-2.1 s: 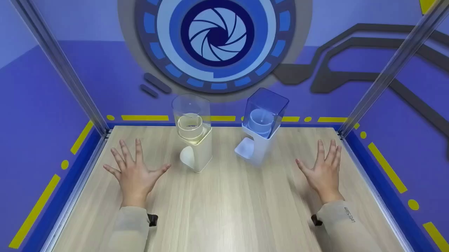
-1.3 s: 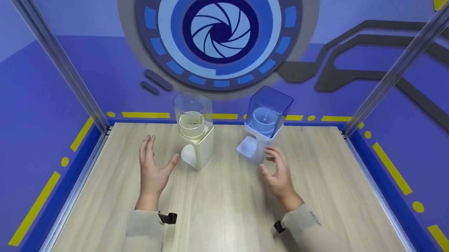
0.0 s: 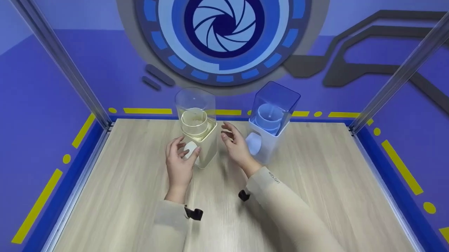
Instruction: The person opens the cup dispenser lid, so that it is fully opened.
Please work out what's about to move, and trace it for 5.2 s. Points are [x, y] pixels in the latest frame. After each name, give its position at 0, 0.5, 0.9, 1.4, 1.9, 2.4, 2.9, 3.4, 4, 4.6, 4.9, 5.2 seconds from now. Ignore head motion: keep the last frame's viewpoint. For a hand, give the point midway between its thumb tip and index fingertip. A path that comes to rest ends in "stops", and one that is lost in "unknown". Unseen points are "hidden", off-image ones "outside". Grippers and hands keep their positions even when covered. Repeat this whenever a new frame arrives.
cream cup dispenser body: [200, 141] [200, 141] [200, 140] [202, 142] [204, 145] [201, 152] [199, 156] [200, 156] [200, 157] [203, 163] stops
clear dispenser lid: [196, 110] [195, 110] [196, 110] [199, 111] [202, 114] [200, 122] [198, 127] [198, 127] [198, 129] [203, 137] stops
left hand: [195, 145] [200, 145] [201, 144] [199, 147] [195, 149] [187, 151] [182, 151] [195, 155] [194, 157] [194, 159] stops
right hand: [225, 131] [218, 127] [218, 127] [221, 132] [222, 143] [215, 159] [213, 165] [216, 141] [210, 146] [214, 158] [215, 163] [217, 161]

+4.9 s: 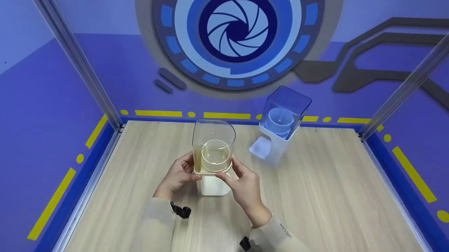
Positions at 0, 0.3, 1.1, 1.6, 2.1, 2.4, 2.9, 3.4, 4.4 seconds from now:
clear dispenser lid: [213, 143] [214, 143] [214, 142] [212, 142] [212, 141] [213, 141] [212, 141] [213, 140] [224, 106]
left hand: [206, 164] [203, 162] [215, 160] stops
right hand: [226, 165] [228, 163] [218, 141] [217, 144] [217, 142] [217, 143] [217, 143] [218, 142] [231, 102]

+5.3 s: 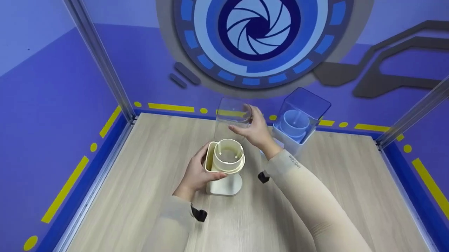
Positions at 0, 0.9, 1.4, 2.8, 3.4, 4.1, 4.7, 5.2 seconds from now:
clear dispenser lid: [232, 120] [224, 132] stops
left hand: [223, 160] [223, 160] [223, 160] [228, 175] [277, 184] [281, 153] [279, 131] [282, 132]
right hand: [238, 118] [235, 133] [234, 135] [298, 178] [303, 180] [309, 158] [307, 138] [301, 137]

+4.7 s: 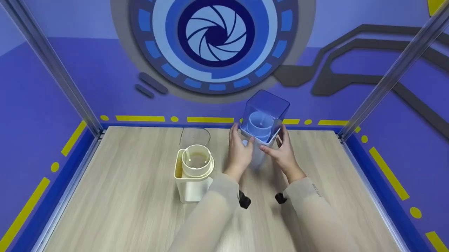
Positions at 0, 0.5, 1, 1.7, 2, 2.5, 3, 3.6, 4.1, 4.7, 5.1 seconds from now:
light blue cup dispenser body: [258, 142] [258, 143] [257, 151] [257, 160] [258, 161] [258, 162] [256, 163] [254, 166] [253, 167] [256, 168] [258, 170]
translucent blue dispenser lid: [265, 115] [264, 115] [264, 123] [265, 133] [265, 134] [264, 134] [262, 136] [262, 139] [261, 138] [264, 140] [264, 145]
left hand: [247, 133] [250, 133] [249, 142] [247, 151] [246, 150] [252, 162] [246, 166] [243, 165] [249, 173] stops
right hand: [274, 137] [269, 137] [268, 146] [269, 160] [269, 163] [271, 166] [270, 171] [274, 172] [275, 150] [279, 155] [279, 163]

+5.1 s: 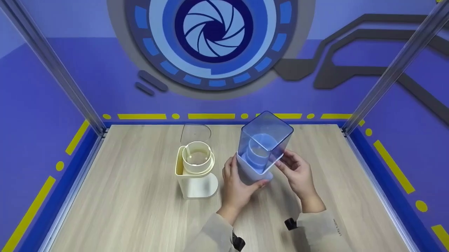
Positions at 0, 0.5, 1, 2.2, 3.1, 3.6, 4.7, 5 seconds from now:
translucent blue dispenser lid: [265, 140] [265, 146] [266, 149] [267, 148] [270, 145] [282, 131] [288, 107] [283, 108]
right hand: [280, 158] [280, 170] [280, 168] [278, 144] [281, 140] [297, 124] [304, 99] [297, 105]

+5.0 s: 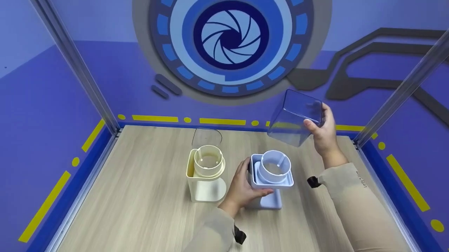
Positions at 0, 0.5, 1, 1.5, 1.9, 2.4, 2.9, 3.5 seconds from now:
translucent blue dispenser lid: [295, 117] [282, 127] [272, 136] [266, 140] stops
right hand: [310, 114] [296, 125] [284, 135] [278, 140] [276, 142] [275, 143] [279, 143] [281, 143]

